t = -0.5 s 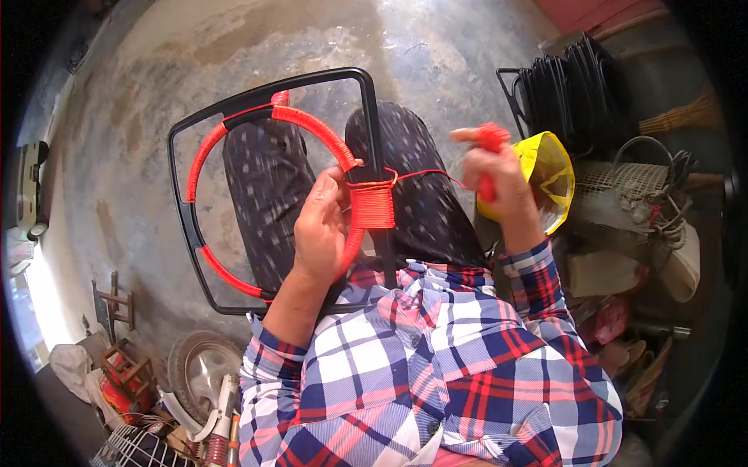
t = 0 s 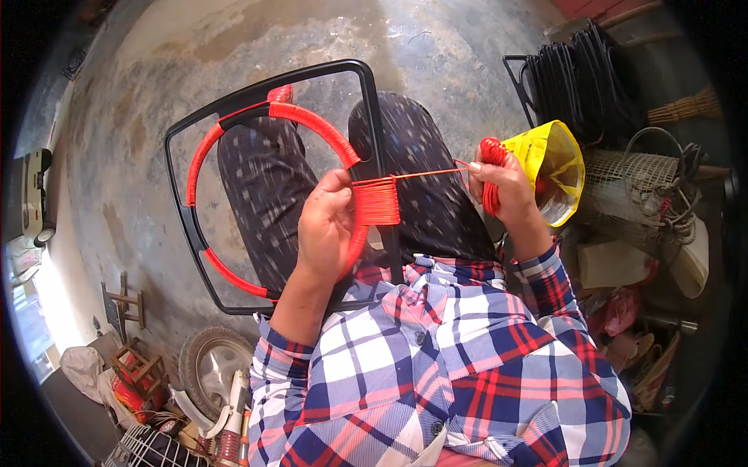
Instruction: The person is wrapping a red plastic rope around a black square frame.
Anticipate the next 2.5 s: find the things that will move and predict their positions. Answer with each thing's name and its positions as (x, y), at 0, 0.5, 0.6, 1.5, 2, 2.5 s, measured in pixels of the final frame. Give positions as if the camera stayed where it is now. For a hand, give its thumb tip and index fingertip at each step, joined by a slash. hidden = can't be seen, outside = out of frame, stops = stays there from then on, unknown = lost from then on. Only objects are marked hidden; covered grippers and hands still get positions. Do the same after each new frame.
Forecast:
red plastic rope bundle: (492, 170) (484, 185) (482, 181) (394, 140) (327, 169) (430, 168)
left hand: (341, 190)/(359, 172) (345, 188)/(357, 180) (345, 189)/(356, 181) (330, 180)/(342, 161) (362, 196)/(353, 164) (361, 187)/(366, 171)
right hand: (472, 164)/(479, 173) (465, 175)/(474, 185) (461, 175)/(471, 184) (407, 150)/(399, 128) (406, 167)/(413, 154) (454, 173)/(450, 155)

